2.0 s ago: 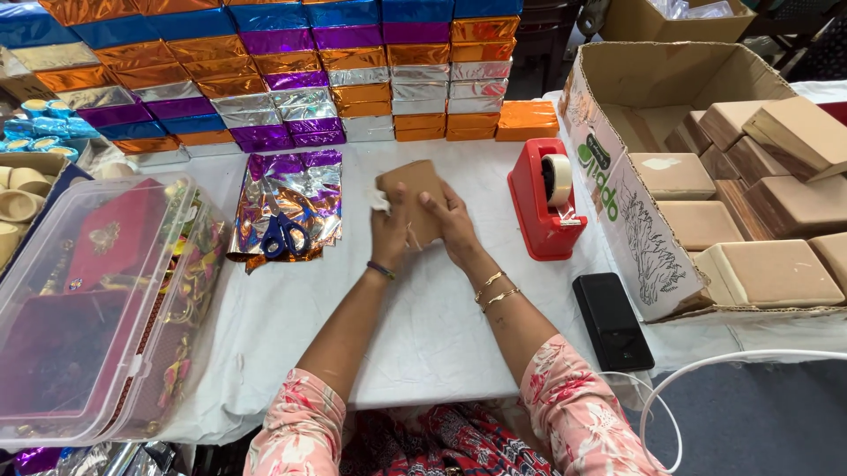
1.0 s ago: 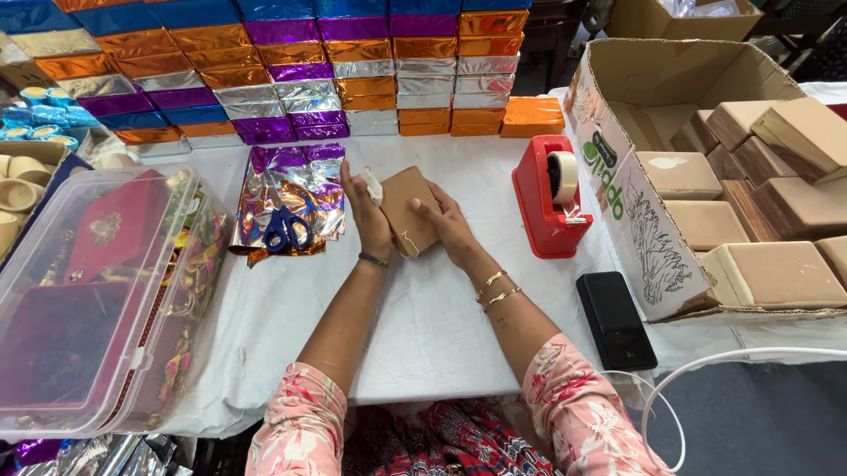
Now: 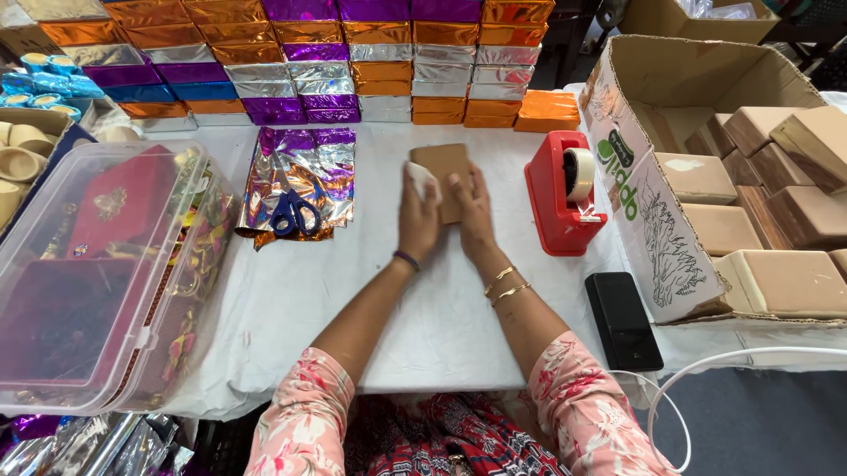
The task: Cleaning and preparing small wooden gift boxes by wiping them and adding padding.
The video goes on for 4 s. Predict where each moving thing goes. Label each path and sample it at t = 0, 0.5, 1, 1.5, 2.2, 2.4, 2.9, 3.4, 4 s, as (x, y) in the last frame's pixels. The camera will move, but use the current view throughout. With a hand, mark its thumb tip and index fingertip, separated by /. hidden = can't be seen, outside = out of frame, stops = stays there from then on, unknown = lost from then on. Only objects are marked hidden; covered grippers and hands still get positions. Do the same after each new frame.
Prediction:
small brown wooden box: (442, 180) (427, 190) (436, 184) (408, 191) (442, 194) (427, 192) (421, 192) (426, 194) (433, 195)
white wiping cloth: (421, 178) (405, 184) (394, 166) (362, 146) (435, 166) (408, 163) (399, 159) (407, 165) (423, 171)
left hand: (429, 181)/(404, 163) (398, 167)/(379, 147) (415, 174)/(395, 158) (360, 149)/(366, 147) (437, 187)/(435, 161) (418, 177)/(416, 151) (413, 176)/(410, 150) (418, 181)/(414, 152) (427, 185)/(425, 159)
right hand: (451, 179)/(457, 159) (435, 187)/(443, 163) (437, 185)/(444, 161) (406, 211)/(421, 165) (437, 195)/(458, 152) (422, 202)/(433, 174) (420, 203)/(426, 180) (425, 208)/(429, 191) (432, 205)/(433, 187)

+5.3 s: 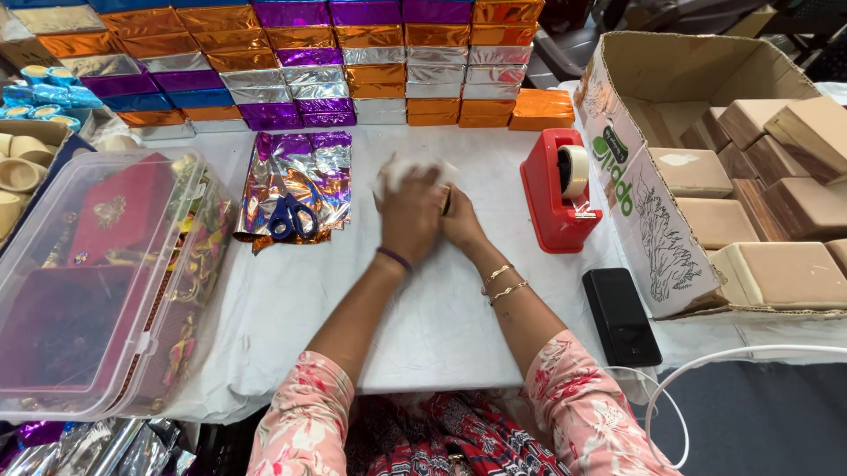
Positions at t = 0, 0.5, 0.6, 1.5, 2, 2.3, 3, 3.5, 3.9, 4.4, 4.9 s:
small brown wooden box: (441, 200) (439, 201) (439, 201) (437, 204) (395, 196) (411, 199) (389, 194) (419, 199) (431, 200) (395, 195) (392, 195)
white wiping cloth: (417, 172) (442, 188) (449, 185) (427, 190) (442, 193) (381, 178) (435, 194) (398, 185) (421, 194) (452, 196) (448, 197)
left hand: (431, 190)/(431, 168) (426, 189)/(413, 174) (440, 194)/(423, 177) (422, 200)/(420, 183) (441, 208)/(450, 181) (389, 185)/(385, 163) (437, 208)/(438, 178) (405, 191)/(401, 164) (424, 204)/(427, 175) (452, 216)/(457, 187) (441, 208)/(447, 180)
right hand: (428, 211)/(429, 193) (420, 224)/(425, 196) (420, 225)/(426, 197) (419, 222)/(429, 192) (430, 209)/(432, 191) (414, 223)/(422, 194) (426, 214)/(430, 188) (415, 222)/(423, 192) (420, 219)/(425, 193) (435, 197)/(430, 189) (428, 214)/(432, 200)

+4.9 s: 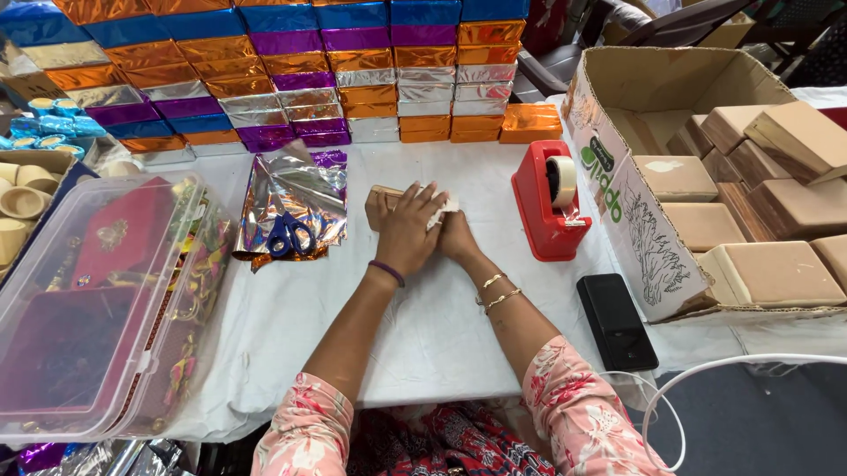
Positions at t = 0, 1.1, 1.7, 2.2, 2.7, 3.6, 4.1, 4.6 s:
small brown wooden box: (386, 209) (413, 211) (423, 210) (413, 210) (412, 210) (389, 210) (420, 212) (417, 210)
white wiping cloth: (441, 209) (390, 193) (421, 204) (394, 193) (391, 193) (444, 211) (406, 200) (397, 195)
left hand: (434, 220)/(439, 193) (396, 201)/(392, 176) (423, 212)/(420, 180) (403, 202)/(394, 172) (400, 203)/(394, 171) (447, 229)/(449, 195) (412, 210)/(406, 178) (406, 202)/(399, 173)

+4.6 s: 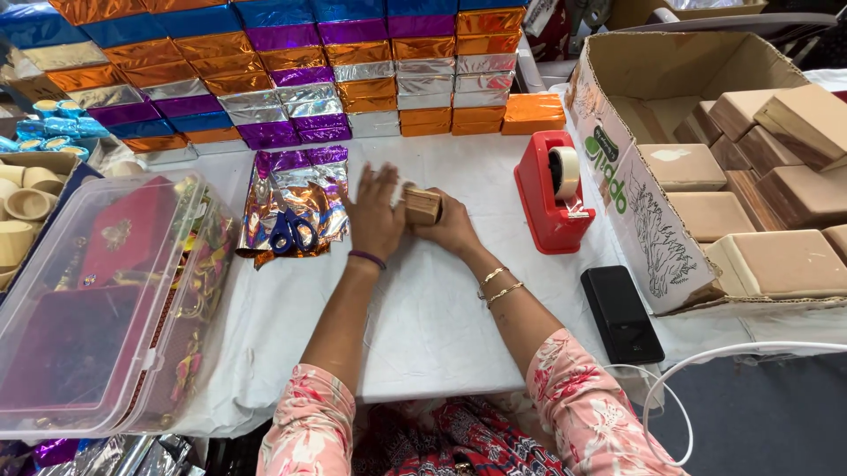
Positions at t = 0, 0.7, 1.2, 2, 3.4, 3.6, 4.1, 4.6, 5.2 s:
small brown wooden box: (417, 206) (384, 205) (388, 206) (407, 208) (403, 206) (410, 206) (404, 200) (399, 194) (400, 193)
white wiping cloth: (397, 192) (439, 201) (440, 205) (375, 186) (422, 194) (382, 184) (428, 188) (437, 182) (432, 180)
left hand: (405, 199)/(399, 169) (433, 212)/(432, 180) (443, 216)/(443, 183) (388, 197)/(385, 174) (428, 213)/(433, 180) (385, 199)/(382, 174) (422, 200)/(423, 171) (424, 205)/(427, 181) (422, 206)/(418, 180)
right hand: (413, 228)/(418, 202) (428, 213)/(429, 199) (429, 205)/(425, 193) (414, 233)/(422, 201) (434, 218)/(432, 189) (429, 221)/(427, 190) (430, 207)/(434, 191) (437, 200)/(439, 177) (438, 194)/(440, 178)

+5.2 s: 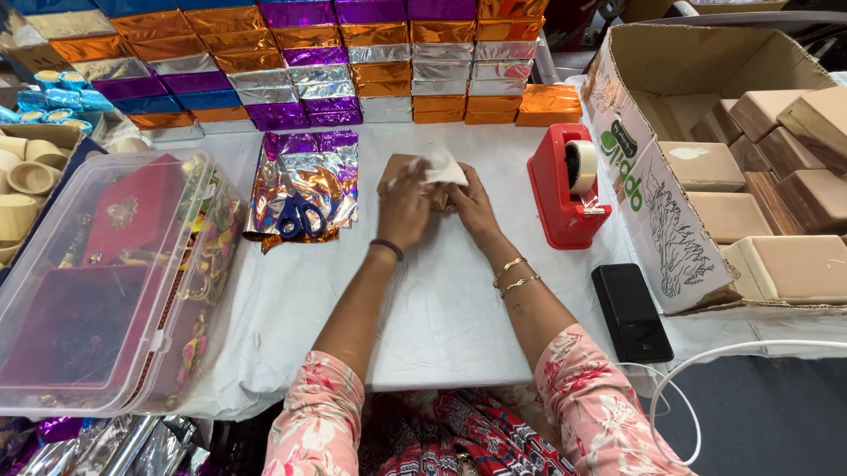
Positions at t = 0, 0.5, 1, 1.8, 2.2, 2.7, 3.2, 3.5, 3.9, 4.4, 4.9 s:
small brown wooden box: (408, 178) (407, 179) (405, 181) (429, 181) (407, 178) (426, 177) (433, 193) (419, 194) (427, 201) (412, 199) (413, 199)
white wiping cloth: (441, 167) (448, 171) (445, 168) (427, 165) (447, 177) (396, 184) (418, 172) (454, 176) (435, 174) (389, 177) (395, 173)
left hand: (429, 193)/(426, 167) (440, 194)/(432, 167) (436, 198)/(428, 166) (429, 187)/(428, 167) (452, 203)/(436, 167) (407, 202)/(395, 167) (431, 206)/(414, 167) (443, 188)/(446, 173) (416, 185)/(419, 169) (399, 182)/(399, 168) (404, 181)/(406, 164)
right hand: (446, 181)/(448, 165) (450, 178)/(452, 166) (453, 179)/(452, 170) (454, 174)/(452, 169) (453, 177)/(452, 171) (442, 198)/(451, 161) (422, 216)/(449, 192) (432, 216)/(443, 203) (425, 225)/(439, 206) (419, 230)/(432, 207) (419, 229)/(434, 208)

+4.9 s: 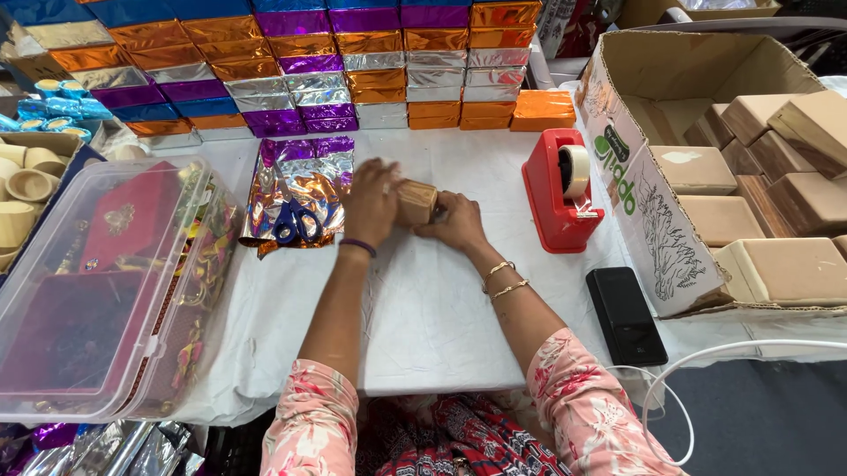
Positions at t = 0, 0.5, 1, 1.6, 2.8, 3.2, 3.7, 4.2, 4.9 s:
small brown wooden box: (410, 202) (424, 206) (399, 198) (393, 195) (417, 202) (383, 192) stops
white wiping cloth: (392, 177) (421, 180) (436, 184) (429, 185) (395, 168) (433, 185) stops
left hand: (401, 185)/(403, 168) (422, 190)/(427, 171) (433, 196)/(439, 175) (428, 195)/(432, 174) (409, 188)/(410, 166) (430, 193)/(428, 171) (432, 194)/(430, 172) (422, 191)/(423, 172) (429, 194)/(434, 174)

